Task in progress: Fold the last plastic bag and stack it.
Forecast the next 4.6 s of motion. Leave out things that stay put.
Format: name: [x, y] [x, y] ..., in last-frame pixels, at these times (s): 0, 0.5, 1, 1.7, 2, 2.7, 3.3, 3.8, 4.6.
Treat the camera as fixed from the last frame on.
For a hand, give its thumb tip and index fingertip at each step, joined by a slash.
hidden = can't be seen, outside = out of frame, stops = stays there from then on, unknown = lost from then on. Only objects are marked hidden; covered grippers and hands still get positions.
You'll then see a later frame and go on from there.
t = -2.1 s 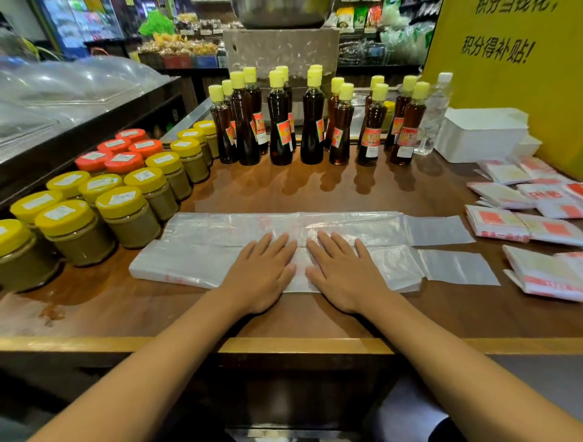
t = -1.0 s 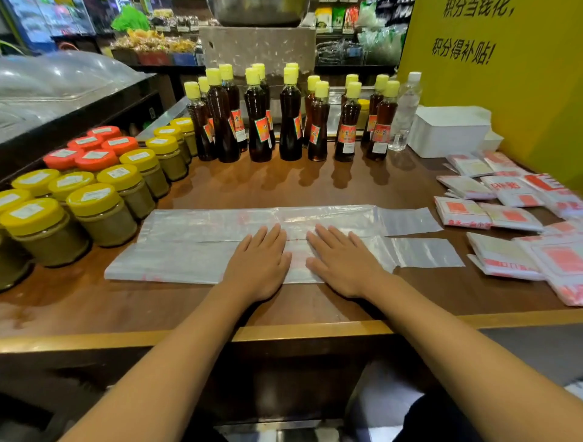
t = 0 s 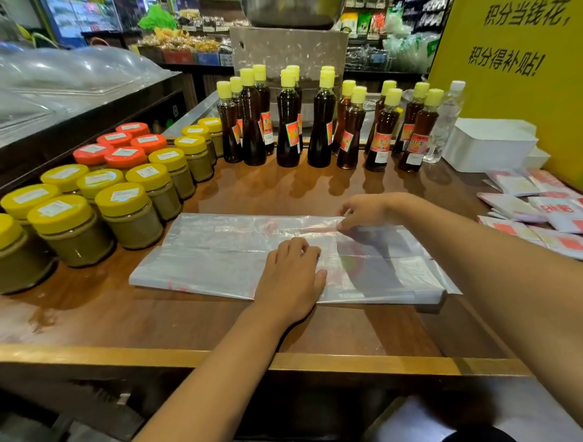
white plastic bag with red print: [291, 257] [296, 255] [322, 274] [333, 289] [331, 290] [323, 285] [323, 283] [330, 283] [324, 285]
left hand: [322, 264]/[319, 250] [324, 265]/[317, 252] [325, 271]/[323, 271] [309, 280]/[304, 253] [310, 277]/[303, 246] [272, 271]/[259, 245] [210, 259]/[203, 231] [321, 267]/[313, 242] [413, 304]/[401, 271]
right hand: [334, 228]/[339, 223] [338, 219]/[343, 216] [346, 265]/[346, 263] [354, 300]/[347, 294] [392, 310]/[380, 310] [312, 279]/[311, 253] [308, 279]/[311, 249] [333, 274]/[330, 247] [438, 289]/[450, 271]

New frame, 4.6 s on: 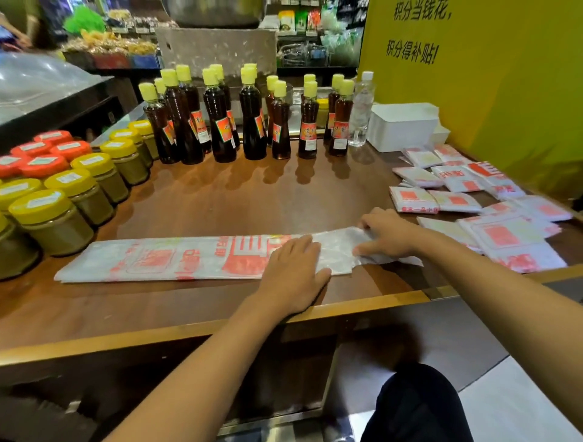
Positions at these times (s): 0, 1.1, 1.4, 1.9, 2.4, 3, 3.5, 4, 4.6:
white plastic bag with red print: [241, 256] [203, 257] [204, 258] [255, 237] [290, 220] [290, 220] [288, 219] [288, 206] [291, 208]
left hand: [328, 264]/[320, 239] [296, 252]/[301, 230] [299, 265]/[293, 248] [305, 260]/[316, 241] [274, 247]/[292, 239] [253, 249]/[279, 239] [263, 247]/[282, 242] [277, 249]/[281, 251] [272, 227]/[260, 252]
right hand: [353, 250]/[362, 234] [299, 222]/[295, 228] [321, 222]/[321, 220] [345, 238]/[344, 230] [322, 269]/[308, 243] [309, 239]/[307, 233] [304, 249]/[297, 238] [304, 236]/[298, 237] [309, 230]/[321, 250]

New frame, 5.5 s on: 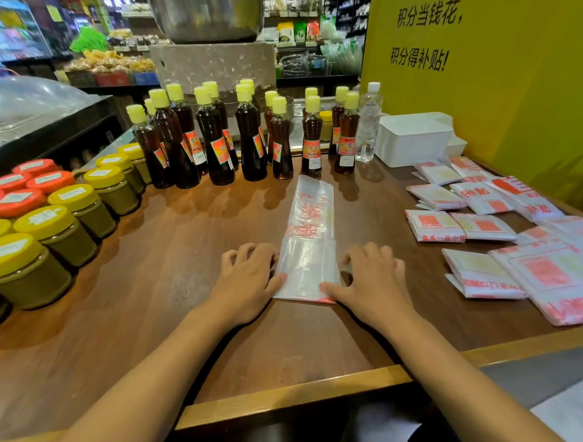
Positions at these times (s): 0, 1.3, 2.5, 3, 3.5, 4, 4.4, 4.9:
white plastic bag with red print: [308, 244] [297, 248] [289, 254] [293, 256] [296, 253] [292, 251] [293, 254] [293, 247]
left hand: [280, 270]/[277, 262] [277, 278]/[287, 253] [272, 277]/[258, 303] [277, 275]/[266, 236] [281, 270]/[281, 240] [295, 291]/[281, 242] [294, 297]/[282, 261] [285, 273]/[273, 243]
right hand: [320, 280]/[340, 263] [303, 309]/[306, 251] [319, 269]/[333, 290] [317, 278]/[321, 241] [307, 271]/[306, 241] [301, 293]/[306, 241] [300, 267]/[309, 239] [308, 275]/[305, 244]

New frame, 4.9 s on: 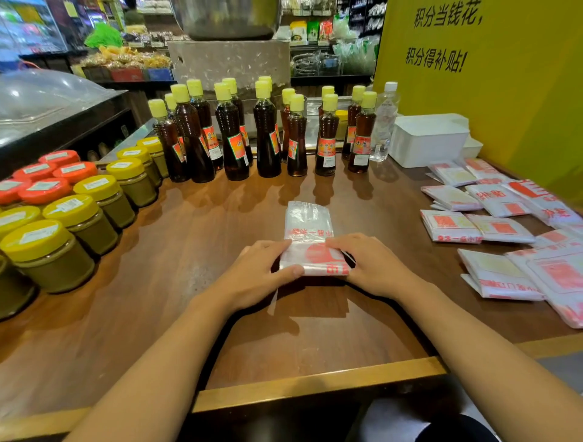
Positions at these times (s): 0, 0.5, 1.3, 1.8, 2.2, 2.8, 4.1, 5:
white plastic bag with red print: [311, 242] [311, 239] [318, 255] [313, 255] [313, 256] [318, 254] [308, 270] [307, 264]
left hand: [304, 266]/[290, 238] [286, 249]/[283, 233] [300, 259]/[305, 230] [305, 255]/[302, 228] [306, 258]/[303, 231] [304, 264]/[292, 244] [299, 285]/[291, 249] [298, 279]/[278, 248]
right hand: [325, 270]/[321, 239] [335, 251]/[335, 233] [333, 251]/[320, 231] [320, 259]/[320, 230] [320, 260]/[322, 230] [327, 261]/[346, 230] [323, 270]/[321, 240] [337, 250]/[337, 261]

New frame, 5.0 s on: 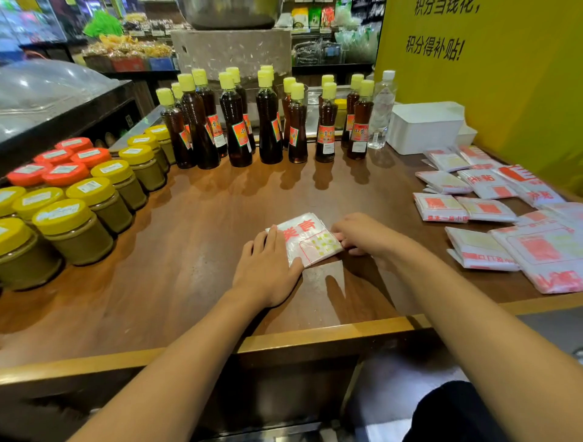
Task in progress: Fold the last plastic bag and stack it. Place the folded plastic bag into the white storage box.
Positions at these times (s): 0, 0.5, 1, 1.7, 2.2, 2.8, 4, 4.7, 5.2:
white plastic bag with red print: [306, 240] [302, 236] [296, 217] [330, 189] [401, 110] [455, 139] [469, 238] [453, 79] [429, 72]
large folded plastic bag with red QR code: [542, 255] [542, 255] [542, 255] [542, 255] [542, 255] [542, 255] [526, 252] [498, 95] [463, 76]
left hand: [298, 253]/[280, 227] [297, 253]/[280, 226] [290, 218]/[277, 210] [324, 187]/[322, 186] [392, 110]/[387, 115] [448, 138]/[439, 141] [456, 237]/[452, 234] [453, 84]/[448, 82] [423, 72]/[419, 71]
right hand: [333, 226]/[333, 236] [317, 218]/[320, 224] [314, 213]/[311, 201] [343, 191]/[344, 186] [435, 110]/[434, 109] [532, 165]/[528, 161] [550, 245]/[540, 247] [516, 91]/[506, 97] [478, 72]/[472, 77]

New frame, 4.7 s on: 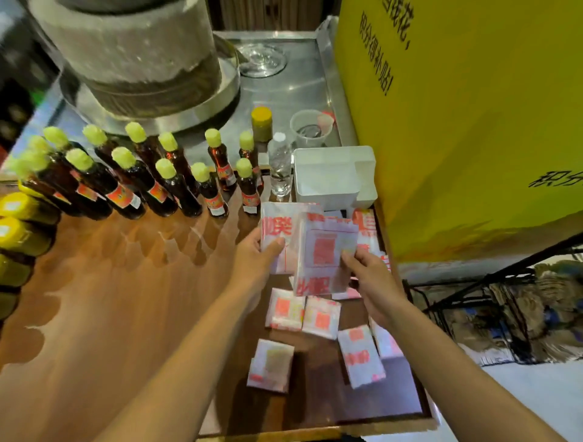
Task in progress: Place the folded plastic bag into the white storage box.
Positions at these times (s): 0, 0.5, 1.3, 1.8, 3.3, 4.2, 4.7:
white plastic bag with red print: [283, 235] [303, 169] [283, 188] [294, 187] [316, 181] stops
large folded plastic bag with red QR code: [324, 255] [349, 165] [316, 183] [321, 180] hidden hidden hidden
left hand: [281, 241]/[284, 231] [296, 168]/[296, 162] [275, 189]/[276, 184] [286, 189]/[287, 181] [307, 193]/[297, 172] [286, 318]/[269, 298] [286, 318]/[271, 304]
right hand: [342, 254]/[331, 258] [365, 163]/[357, 168] [329, 182]/[329, 183] [334, 174]/[337, 175] [330, 184]/[328, 180] [332, 326]/[337, 301] [330, 322]/[336, 301]

